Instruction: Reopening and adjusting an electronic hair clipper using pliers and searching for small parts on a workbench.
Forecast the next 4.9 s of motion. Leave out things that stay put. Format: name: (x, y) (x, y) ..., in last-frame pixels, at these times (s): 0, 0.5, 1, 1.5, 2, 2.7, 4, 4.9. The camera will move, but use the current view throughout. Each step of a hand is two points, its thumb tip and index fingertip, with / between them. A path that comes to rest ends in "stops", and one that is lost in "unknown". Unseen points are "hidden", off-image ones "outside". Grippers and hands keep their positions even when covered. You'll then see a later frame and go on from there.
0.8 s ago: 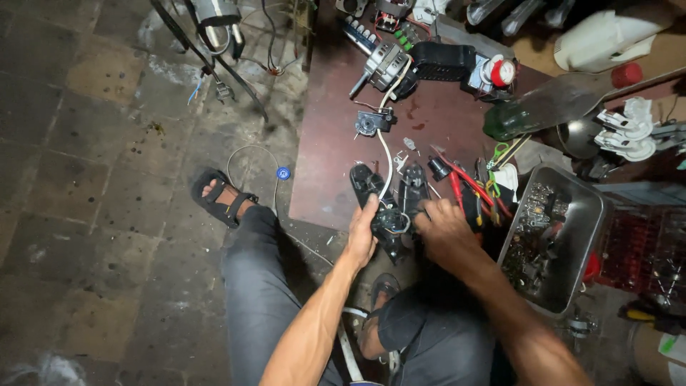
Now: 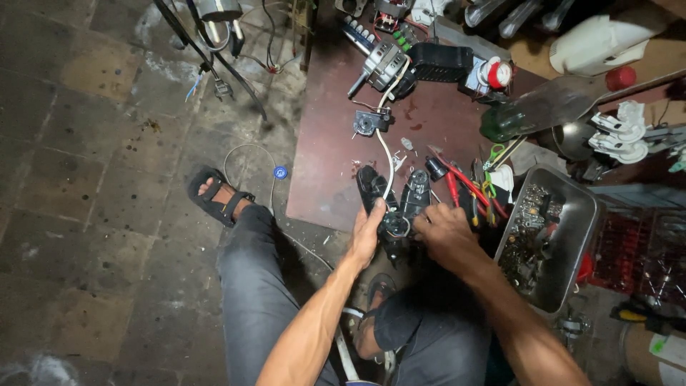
black clipper housing cover: (415, 198) (413, 196) (412, 198) (411, 195) (411, 194) (413, 195) (417, 212) (424, 220)
left hand: (384, 196)/(390, 200) (379, 197)/(388, 200) (369, 193)/(372, 200) (365, 192)/(372, 201) (366, 193)/(375, 201) (377, 186)/(377, 193) (368, 190)/(390, 198) (371, 192)/(385, 201)
right hand: (418, 238)/(421, 231) (416, 234)/(417, 218) (419, 223)/(414, 209) (415, 218)/(407, 208) (408, 220)/(405, 212) (414, 219)/(414, 204) (432, 211)/(443, 201) (419, 244)/(416, 217)

